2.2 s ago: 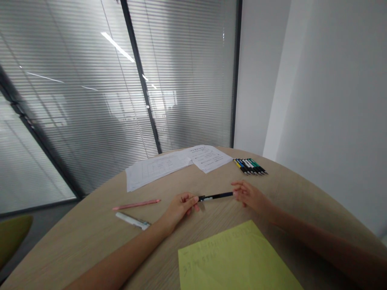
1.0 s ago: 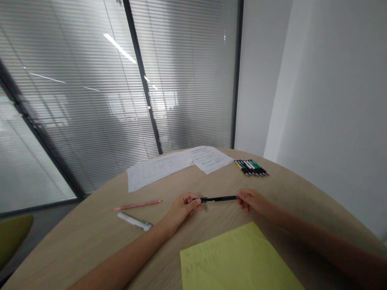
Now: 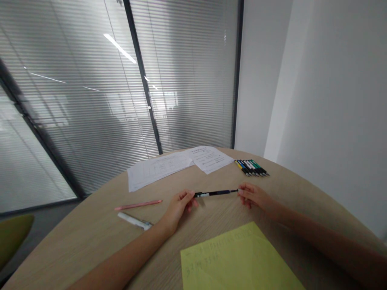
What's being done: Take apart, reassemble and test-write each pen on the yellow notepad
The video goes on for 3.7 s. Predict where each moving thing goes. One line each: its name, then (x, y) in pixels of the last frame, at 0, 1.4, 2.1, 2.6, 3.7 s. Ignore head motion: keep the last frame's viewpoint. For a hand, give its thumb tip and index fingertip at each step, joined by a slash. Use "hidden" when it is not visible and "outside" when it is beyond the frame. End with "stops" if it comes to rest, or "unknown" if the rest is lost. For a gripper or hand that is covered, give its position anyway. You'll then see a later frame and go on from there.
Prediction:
black pen barrel: (212, 193) (216, 212) (216, 216) stops
pen ink refill: (233, 191) (242, 212) (241, 218) (241, 218) (243, 221)
left hand: (196, 192)/(196, 203) (197, 206)/(197, 212) (224, 228)/(224, 231) (222, 225)/(221, 230) (199, 198)/(199, 203)
right hand: (237, 192)/(239, 193) (241, 189)/(242, 190) (228, 223)/(227, 224) (229, 223)/(230, 225) (237, 183)/(236, 186)

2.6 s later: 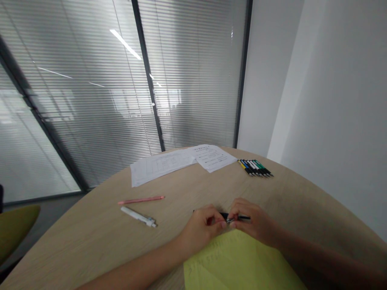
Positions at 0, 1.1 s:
left hand: (225, 224)/(223, 229) (201, 196)/(201, 200)
right hand: (231, 222)/(232, 224) (240, 183)/(238, 185)

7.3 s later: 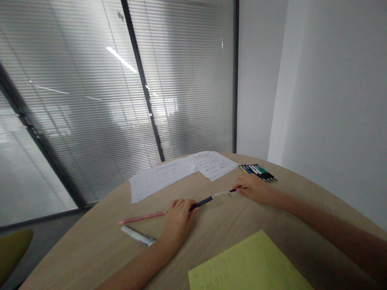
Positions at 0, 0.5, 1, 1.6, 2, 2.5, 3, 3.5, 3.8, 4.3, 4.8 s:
black pen barrel: (201, 203) (201, 203) (204, 206) (201, 203) (204, 208) (205, 209) (206, 212) (206, 208) (206, 208) (207, 209) (208, 212)
pen ink refill: (231, 191) (230, 190) (224, 199) hidden hidden hidden hidden hidden hidden hidden hidden
small pen tip cone: (243, 192) (243, 192) (243, 192) (243, 192) (243, 192) (243, 192) (243, 192) (243, 192) (236, 195) (224, 202) (223, 207)
small pen spring: (230, 196) (230, 196) (228, 198) (226, 200) (225, 201) (223, 205) (222, 208) hidden hidden hidden hidden
left hand: (195, 208)/(196, 206) (196, 209)/(195, 208) (198, 211)/(198, 210) (197, 208)/(197, 207) (197, 213)/(197, 212) (198, 213)/(199, 212) (200, 216)/(201, 215) (200, 214)/(200, 213) (200, 214)/(200, 213) (201, 215)/(201, 214) (203, 216)/(202, 215)
right hand: (237, 189)/(232, 192) (236, 188)/(231, 191) (229, 198)/(222, 194) (232, 200)/(228, 201) (231, 201)/(226, 199) (229, 205)/(224, 203) (229, 208)/(220, 204) (236, 191)/(229, 188) (244, 191)/(241, 192) (223, 207)/(223, 202) (222, 210)/(223, 207)

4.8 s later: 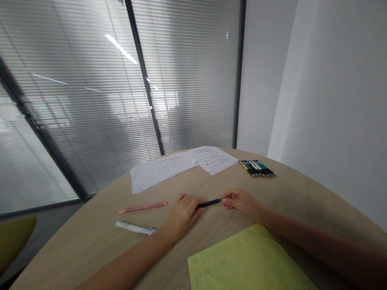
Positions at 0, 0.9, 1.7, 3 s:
right hand: (221, 203)/(221, 200) (220, 206)/(221, 203) (223, 201)/(227, 211) (223, 200)/(227, 212)

